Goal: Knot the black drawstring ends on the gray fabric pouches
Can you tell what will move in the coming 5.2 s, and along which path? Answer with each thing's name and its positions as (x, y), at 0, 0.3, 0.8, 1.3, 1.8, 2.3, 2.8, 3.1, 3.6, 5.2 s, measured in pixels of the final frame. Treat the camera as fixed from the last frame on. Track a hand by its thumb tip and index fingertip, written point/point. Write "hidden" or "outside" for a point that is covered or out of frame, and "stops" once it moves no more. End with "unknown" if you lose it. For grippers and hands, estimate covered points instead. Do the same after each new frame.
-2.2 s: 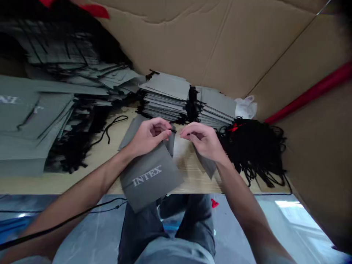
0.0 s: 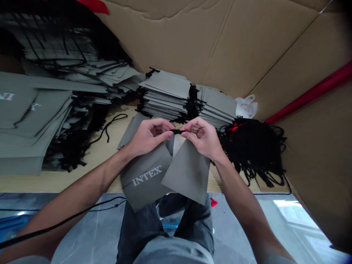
gray INTEX drawstring pouch: (149, 176) (148, 176) (148, 176) (151, 175) (153, 175) (148, 181) (150, 177) (149, 177) (148, 178) (185, 167)
plain gray drawstring pouch: (188, 172) (188, 171) (187, 171) (199, 180) (201, 180) (206, 182) (203, 182) (202, 183) (204, 183) (222, 182)
left hand: (177, 135)/(175, 130) (176, 136)/(175, 130) (176, 136)/(175, 130) (178, 140)/(176, 133) (176, 141)/(175, 144) (177, 147)/(174, 150) (176, 144)/(175, 149) (177, 147)/(175, 151) (177, 147)/(171, 150) (149, 99)/(146, 127)
right hand: (182, 134)/(187, 130) (182, 134)/(187, 130) (182, 134)/(187, 131) (176, 137)/(177, 138) (177, 140)/(176, 138) (176, 147)/(178, 142) (177, 148)/(179, 142) (178, 147)/(178, 143) (176, 147)/(177, 142) (201, 128)/(197, 131)

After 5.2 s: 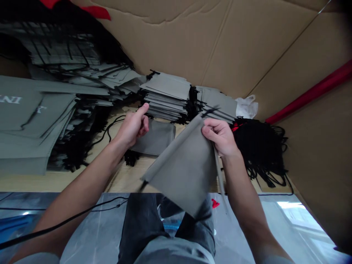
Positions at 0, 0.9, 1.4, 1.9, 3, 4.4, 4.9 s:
gray INTEX drawstring pouch: (184, 167) (155, 171) (156, 173) (156, 174) (155, 178) (156, 178) (157, 175)
plain gray drawstring pouch: (221, 182) (187, 176) (188, 172) (189, 175) stops
left hand: (149, 101)/(146, 128) (175, 136)/(175, 134) (176, 137)/(173, 136) (174, 138)/(175, 136) (170, 141)/(172, 141) (173, 141)/(171, 140) (172, 139)/(173, 138)
right hand: (200, 129)/(197, 132) (181, 139)/(181, 134) (178, 136)/(178, 135) (179, 139)/(177, 137) (178, 140)/(174, 139) (179, 139)/(176, 138) (180, 138)/(175, 136)

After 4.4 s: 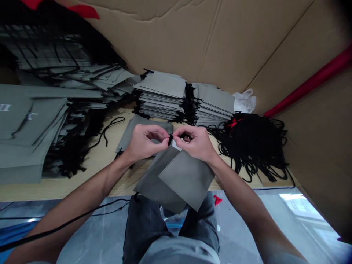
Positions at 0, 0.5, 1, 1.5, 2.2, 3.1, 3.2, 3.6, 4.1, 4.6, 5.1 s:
plain gray drawstring pouch: (187, 177) (188, 176) (187, 177) (186, 176) (189, 179) (190, 178) (191, 179) (192, 179) (192, 179) (197, 182) (194, 179)
left hand: (170, 141)/(169, 139) (169, 139)/(170, 138) (169, 141)/(170, 141) (172, 140)/(172, 136) (177, 142)/(176, 133) (176, 142)/(169, 134) (176, 143)/(169, 135) (174, 138)/(171, 136) (175, 141)/(163, 132) (173, 143)/(168, 132) (174, 144)/(168, 133)

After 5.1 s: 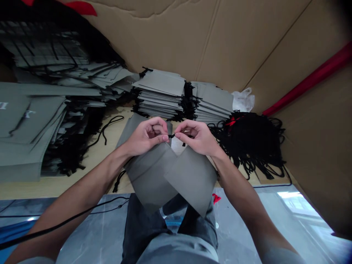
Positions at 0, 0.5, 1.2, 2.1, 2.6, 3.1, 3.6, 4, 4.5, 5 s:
gray INTEX drawstring pouch: (151, 174) (150, 180) (146, 174) (144, 173) stops
plain gray drawstring pouch: (192, 177) (195, 184) (181, 178) (176, 172) (175, 172) (175, 173) stops
left hand: (173, 142)/(166, 132) (172, 147)/(167, 131) (174, 140)/(172, 134) (173, 135)/(170, 132) (173, 137)/(172, 131) (171, 137)/(174, 131) (172, 138)/(172, 131) (172, 138)/(172, 132) stops
right hand: (175, 136)/(175, 134) (170, 147)/(171, 142) (182, 140)/(178, 132) (177, 131)/(184, 128) (176, 132)/(182, 129) stops

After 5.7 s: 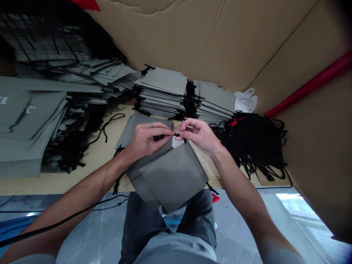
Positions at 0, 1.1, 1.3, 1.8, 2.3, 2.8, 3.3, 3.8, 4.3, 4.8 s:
gray INTEX drawstring pouch: (142, 172) (147, 174) (146, 174) (146, 174) (145, 175) (144, 176) (144, 176) (144, 176) (144, 176) (145, 178)
left hand: (172, 136)/(175, 136) (175, 137)/(174, 135) (174, 138)/(173, 135) (174, 137)/(173, 132) (172, 140)/(171, 139) (171, 141)/(169, 140) (172, 143)/(171, 139) (172, 142)/(171, 139) (172, 142)/(171, 140) (173, 146)/(173, 143)
right hand: (178, 134)/(184, 131) (173, 137)/(178, 131) (173, 140)/(180, 133) (172, 141)/(180, 133) (172, 145)/(175, 134) (173, 142)/(176, 135) (173, 142)/(176, 135) (173, 142)/(176, 135) (174, 142)/(176, 135) (175, 145)/(176, 138)

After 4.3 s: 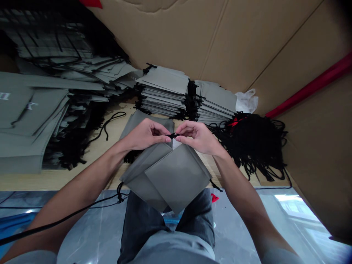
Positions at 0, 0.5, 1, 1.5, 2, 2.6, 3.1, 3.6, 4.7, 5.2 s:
plain gray drawstring pouch: (178, 175) (179, 177) (180, 177) (181, 178) (181, 178) (181, 178) (181, 178) (181, 178) (186, 176) (190, 181)
right hand: (175, 140)/(177, 134) (176, 144)/(177, 137) (176, 145)/(176, 139) (177, 145)/(176, 143) (178, 144)/(179, 139) (178, 144)/(179, 139) (177, 144)/(179, 140) (178, 144)/(179, 140) (181, 138)/(175, 138) (174, 140)/(180, 146)

